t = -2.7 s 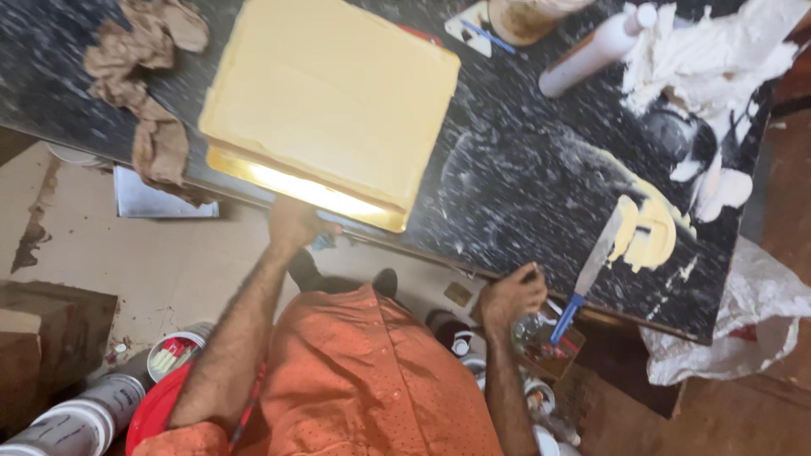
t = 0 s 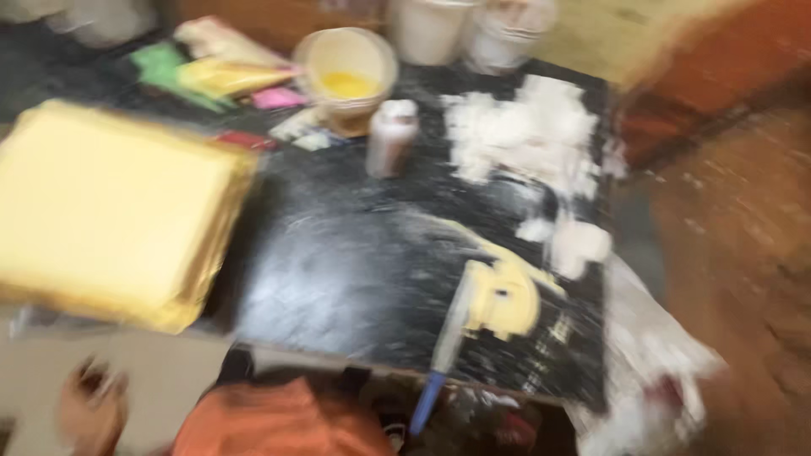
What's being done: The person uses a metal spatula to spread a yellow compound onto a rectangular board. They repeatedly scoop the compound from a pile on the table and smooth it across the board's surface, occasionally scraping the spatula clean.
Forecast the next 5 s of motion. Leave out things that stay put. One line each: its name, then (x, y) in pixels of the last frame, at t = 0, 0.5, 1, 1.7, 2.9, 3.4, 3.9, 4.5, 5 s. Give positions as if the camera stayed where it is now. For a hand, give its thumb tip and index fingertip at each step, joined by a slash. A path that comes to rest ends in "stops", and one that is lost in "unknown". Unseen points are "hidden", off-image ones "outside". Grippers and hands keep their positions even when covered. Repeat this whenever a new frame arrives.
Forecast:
long metal icing knife with red handle: hidden hidden hidden outside outside outside outside (313, 282) (277, 260)
left hand: (153, 356)/(121, 341) (2, 260)/outside (1, 230)/outside unknown

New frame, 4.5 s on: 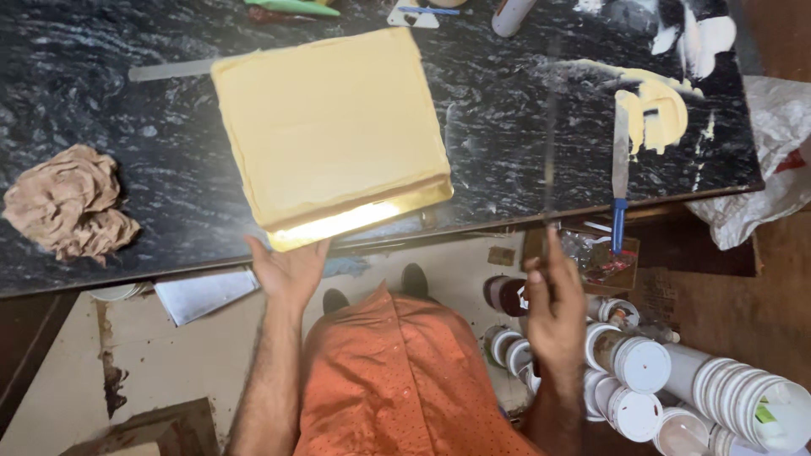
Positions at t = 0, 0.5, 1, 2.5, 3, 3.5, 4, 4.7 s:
yellow frosted rectangular cake on gold board: (332, 133) (341, 134) (343, 141) (349, 148) stops
long metal icing knife with red handle: (551, 146) (482, 145) (434, 164) (450, 176) (417, 157) (492, 160) (390, 183) (480, 160)
left hand: (242, 235)/(293, 202) (234, 247)/(306, 217) (245, 247)/(313, 218) (313, 254)/(332, 215) (363, 266)/(355, 226) (303, 260)/(313, 216) (328, 263)/(335, 218) (324, 264)/(323, 217)
right hand: (534, 274)/(549, 234) (504, 233)/(508, 205) (478, 248)/(476, 225) (491, 260)/(487, 239) (469, 251)/(461, 218) (521, 246)/(522, 215) (450, 264)/(440, 234) (515, 251)/(514, 218)

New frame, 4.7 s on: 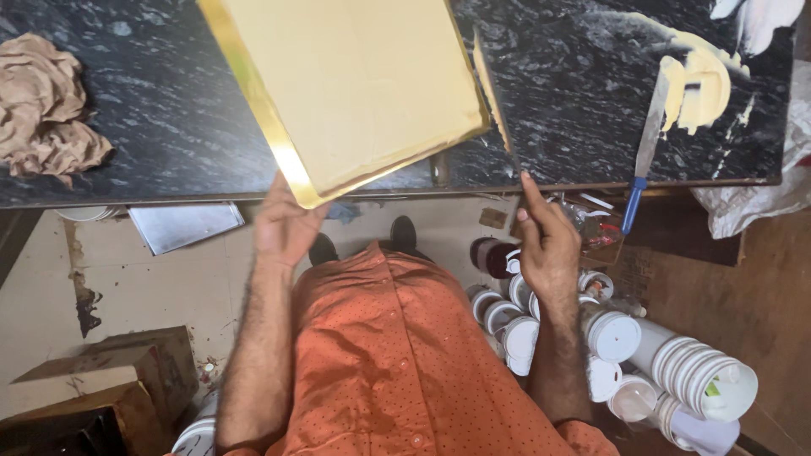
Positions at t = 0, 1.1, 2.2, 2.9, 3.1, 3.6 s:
yellow frosted rectangular cake on gold board: (345, 76) (329, 68) (321, 62) (322, 62) (327, 64) (328, 58)
long metal icing knife with red handle: (497, 101) (598, 62) outside outside (357, 24) (254, 111)
left hand: (306, 207)/(306, 152) (316, 209)/(312, 145) (183, 158)/(235, 116) (195, 155)/(238, 114) (198, 155)/(240, 114) (203, 156)/(243, 115)
right hand: (522, 210)/(526, 173) (577, 164)/(596, 125) (504, 120)/(507, 83) (465, 112)/(456, 75) (437, 131)/(425, 95) (382, 186)/(362, 151)

